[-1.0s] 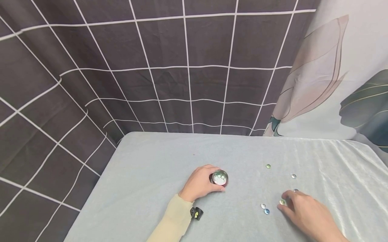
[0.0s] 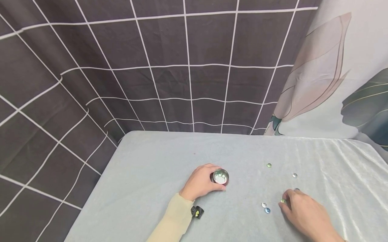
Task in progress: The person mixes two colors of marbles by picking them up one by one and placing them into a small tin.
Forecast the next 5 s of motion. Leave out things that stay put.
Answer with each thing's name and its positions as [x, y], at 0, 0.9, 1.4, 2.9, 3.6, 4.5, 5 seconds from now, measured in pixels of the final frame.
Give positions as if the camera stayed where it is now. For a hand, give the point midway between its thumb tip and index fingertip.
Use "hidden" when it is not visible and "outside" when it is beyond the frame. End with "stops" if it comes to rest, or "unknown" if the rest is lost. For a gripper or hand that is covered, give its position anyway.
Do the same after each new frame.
yellow-green flat glass marble: [283, 200] [283, 200] [284, 201] [282, 199] [278, 197] [275, 195] [271, 194]
right hand: [287, 205] [287, 205] [287, 206] [285, 202] [282, 202] [278, 199] [275, 198]

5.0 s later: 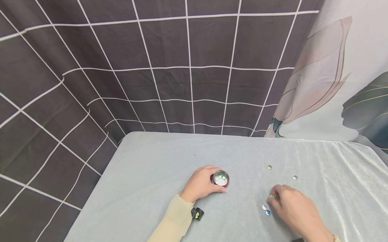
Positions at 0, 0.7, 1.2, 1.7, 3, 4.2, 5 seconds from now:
yellow-green flat glass marble: [272, 196] [266, 195] [262, 192] [257, 189] [244, 186] [233, 182] [227, 180]
right hand: [275, 200] [270, 198] [265, 195] [258, 193] [247, 190] [236, 185] [229, 184]

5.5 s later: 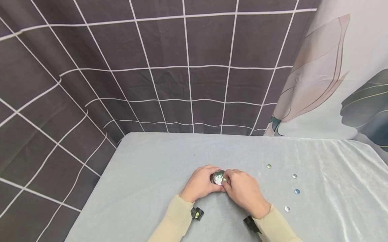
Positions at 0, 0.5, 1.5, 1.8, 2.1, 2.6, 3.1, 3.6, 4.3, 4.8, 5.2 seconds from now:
right hand: [227, 183] [225, 181] [228, 182] [228, 182] [229, 182] [231, 183] [236, 183] [242, 183] [249, 187] [253, 191] [256, 194]

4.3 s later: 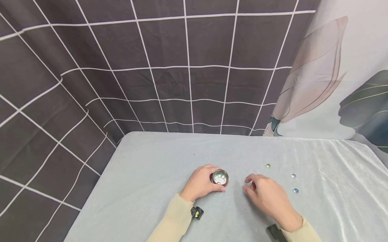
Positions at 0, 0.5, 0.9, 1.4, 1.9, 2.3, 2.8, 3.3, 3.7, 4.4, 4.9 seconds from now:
right hand: [248, 186] [252, 191] [255, 194] [262, 199] [265, 204] [266, 209] stops

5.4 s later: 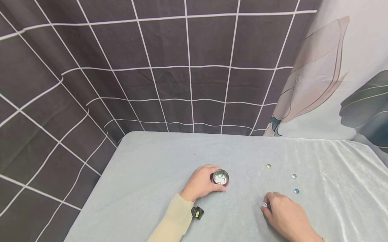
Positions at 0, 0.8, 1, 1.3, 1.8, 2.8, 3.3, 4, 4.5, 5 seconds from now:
clear flat glass marble: [264, 204] [263, 203] [263, 203] [263, 203] [261, 201] [257, 197] [254, 195] [248, 191] [245, 188] [239, 184]
right hand: [268, 209] [267, 208] [267, 207] [267, 207] [265, 205] [261, 201] [257, 198] [251, 195] [248, 191] [242, 187]

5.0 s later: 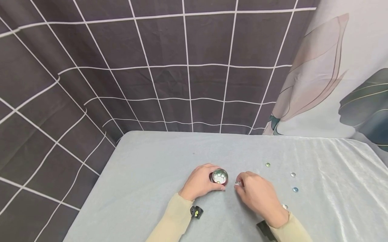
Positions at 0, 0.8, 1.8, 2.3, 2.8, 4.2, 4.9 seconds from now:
clear flat glass marble: [238, 184] [229, 178] [225, 177] [225, 177] hidden [224, 179] [224, 179]
right hand: [241, 187] [232, 181] [228, 181] [228, 181] [228, 181] [240, 186] [252, 194]

